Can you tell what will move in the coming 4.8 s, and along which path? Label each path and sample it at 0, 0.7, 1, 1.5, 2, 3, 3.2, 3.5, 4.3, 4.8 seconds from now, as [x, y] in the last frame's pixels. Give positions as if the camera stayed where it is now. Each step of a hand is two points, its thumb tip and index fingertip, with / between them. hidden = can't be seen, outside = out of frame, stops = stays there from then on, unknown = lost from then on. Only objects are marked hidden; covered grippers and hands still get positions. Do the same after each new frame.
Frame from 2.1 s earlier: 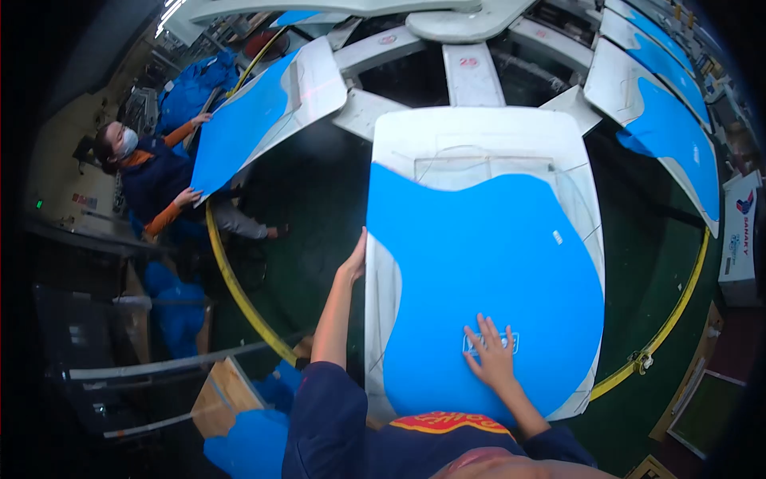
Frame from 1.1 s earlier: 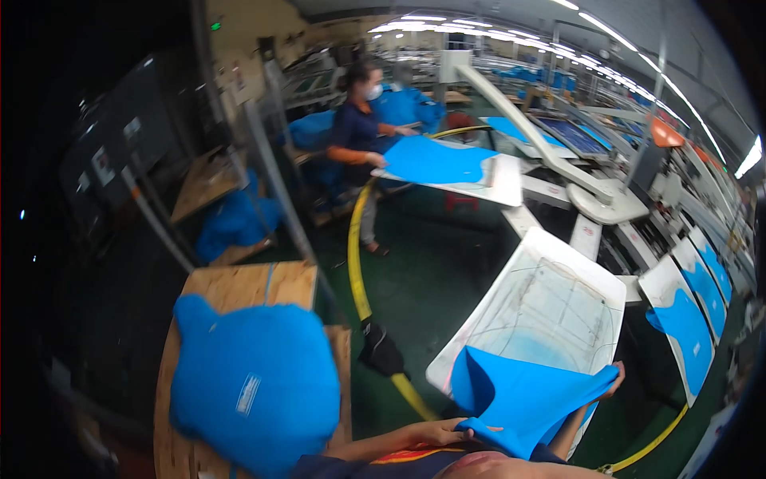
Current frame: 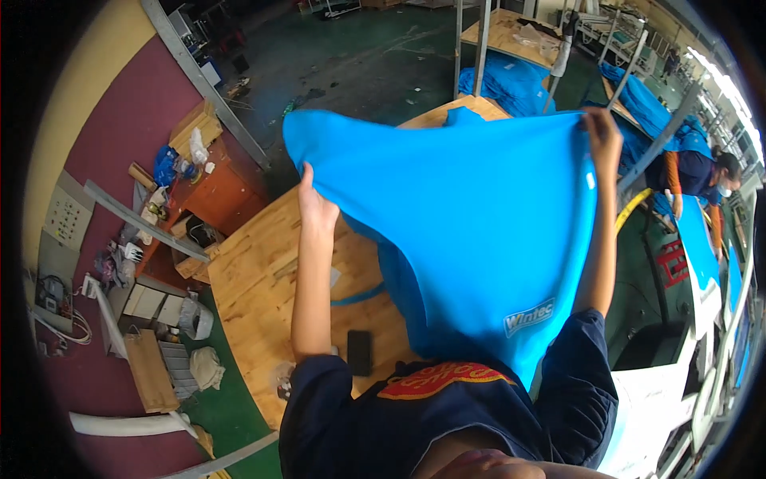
blue printed fabric panel: [467, 222] [447, 220] [466, 223] [479, 251] [501, 267] [544, 264] [536, 259] [556, 266] [628, 299] [628, 299]
left hand: [305, 163]/[327, 152] [332, 198]/[335, 198] [369, 233]/[365, 228] [465, 345]/[467, 337] [446, 338]/[444, 336] [547, 225]/[550, 224] [551, 214]/[555, 212] [542, 212]/[548, 208] [596, 230]/[599, 225] [662, 357]/[649, 366]
right hand: [586, 118]/[585, 112] [478, 146]/[477, 143] [546, 202]/[547, 198] [572, 274]/[577, 274] [584, 265]/[588, 265] [584, 292]/[588, 292] [591, 344]/[592, 342] [587, 419]/[584, 417] [590, 443]/[589, 440] [587, 444]/[598, 443]

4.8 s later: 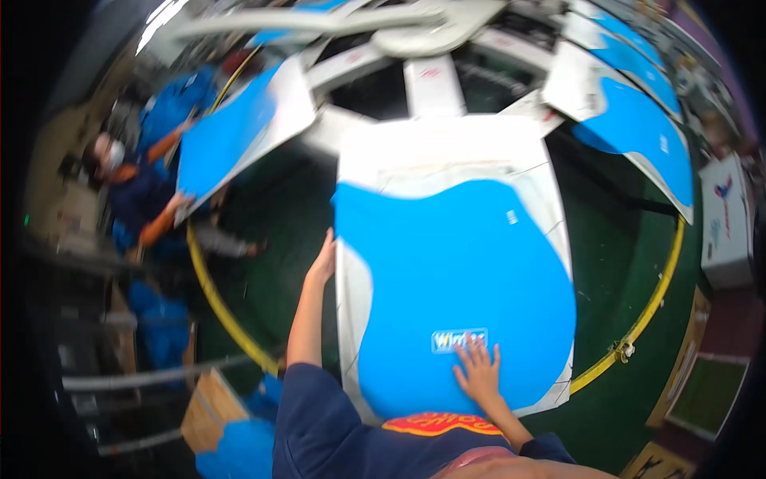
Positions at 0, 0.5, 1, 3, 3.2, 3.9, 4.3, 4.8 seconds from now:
blue printed fabric panel: [461, 299] [467, 293] [455, 398] outside outside outside outside outside
left hand: [329, 229]/[352, 233] [349, 214]/[357, 219] outside outside outside outside outside outside
right hand: [457, 369]/[459, 346] [464, 353]/[466, 338] [552, 359]/[555, 347] outside outside outside outside outside

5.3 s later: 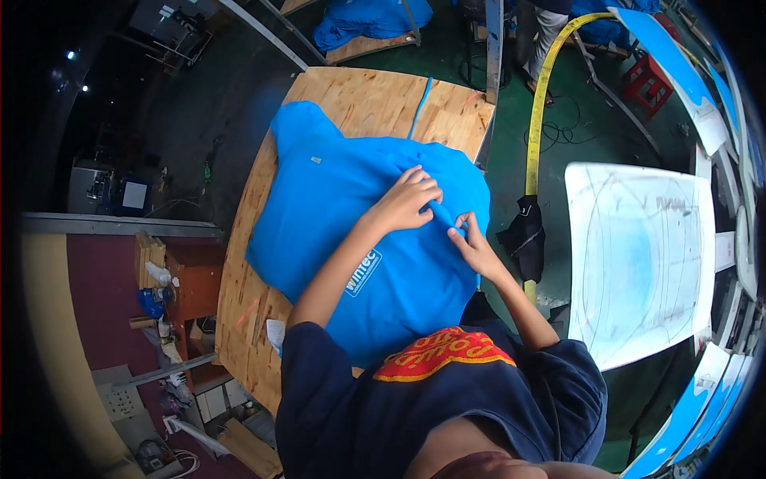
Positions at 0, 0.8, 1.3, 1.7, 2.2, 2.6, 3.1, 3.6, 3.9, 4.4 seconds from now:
blue printed fabric panel: [371, 239] [381, 226] [371, 236] [363, 249] [380, 237] [380, 237] [380, 237] [380, 237] [380, 237] hidden
blue printed fabric panel: [680, 419] [680, 419] [680, 419] [680, 419] [680, 419] [680, 419] [629, 341] [632, 384] [591, 426] [281, 442]
left hand: [429, 209]/[436, 199] [408, 155]/[417, 143] [417, 291]/[422, 270] [417, 357]/[420, 336] [441, 385]/[446, 379] [616, 281]/[618, 267] [683, 227]/[677, 222] [616, 388]/[624, 377] [523, 417]/[552, 404] [196, 414]/[187, 399]
right hand: [449, 235]/[458, 224] [472, 214]/[462, 188] [472, 238]/[486, 223] [478, 249]/[478, 246] [486, 301]/[486, 300] [624, 336]/[633, 330] [627, 341]/[640, 333] [653, 385]/[661, 377] [645, 453]/[653, 447] unknown

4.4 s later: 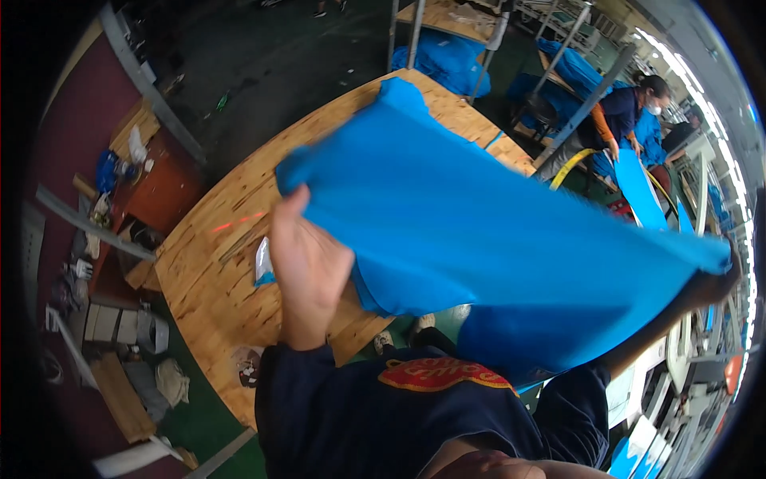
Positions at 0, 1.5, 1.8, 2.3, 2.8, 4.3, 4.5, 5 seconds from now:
blue printed fabric panel: [503, 239] [401, 195] [407, 208] [410, 209] [424, 198] stops
left hand: [288, 194]/[315, 156] [380, 253]/[379, 245] [400, 287]/[405, 281] [402, 304]/[404, 292] [422, 257]/[423, 257] [451, 283]/[462, 259] [437, 320]/[448, 309] [419, 348]/[428, 339]
right hand: [723, 249]/[729, 241] [437, 280]/[439, 269] [433, 300]/[429, 291] [421, 307]/[421, 301] [471, 243]/[472, 239] [515, 202]/[521, 198] [486, 217]/[494, 201] [488, 277]/[501, 259]

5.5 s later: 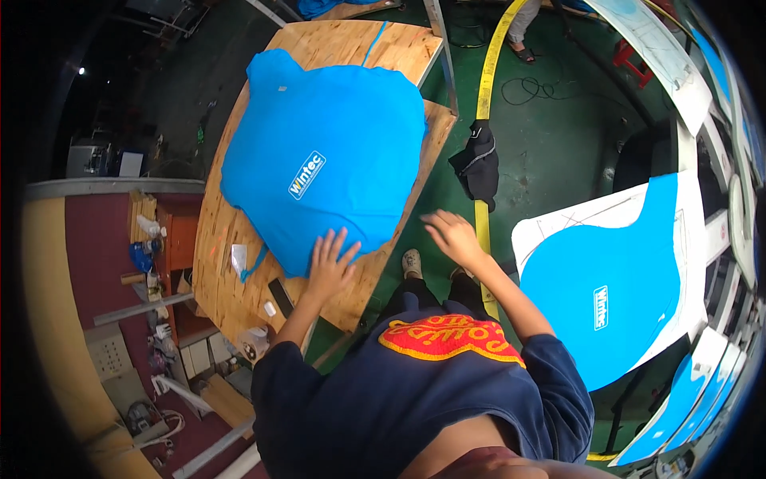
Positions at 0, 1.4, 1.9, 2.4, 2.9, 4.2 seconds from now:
blue printed fabric panel: [598, 293] [625, 289] [604, 326] [481, 322] [136, 268] [282, 163]
left hand: [352, 274]/[360, 251] [667, 168]/[665, 168] [637, 305]/[651, 280] [225, 327]/[233, 240] [117, 284]/[104, 271] [279, 230]/[276, 225]
right hand: [428, 230]/[426, 220] [606, 303]/[622, 297] [643, 341]/[654, 334] [690, 404]/[692, 408] unknown

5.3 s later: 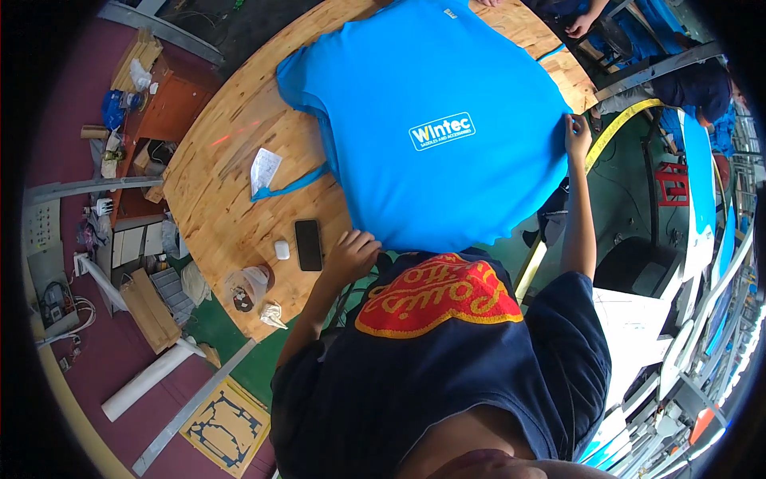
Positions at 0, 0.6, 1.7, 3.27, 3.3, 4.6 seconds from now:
blue printed fabric panel: [578, 457] [578, 457] [578, 457] [578, 457] [578, 457] [563, 408]
left hand: [378, 250]/[380, 245] [391, 255]/[401, 250] [295, 84]/[292, 78] [644, 278]/[627, 275] [647, 279]/[629, 279] [523, 375]/[542, 381]
right hand: [567, 115]/[570, 118] [574, 145]/[577, 151] [525, 91]/[531, 73] [546, 359]/[557, 365] [545, 358]/[556, 364] [610, 436]/[614, 438]

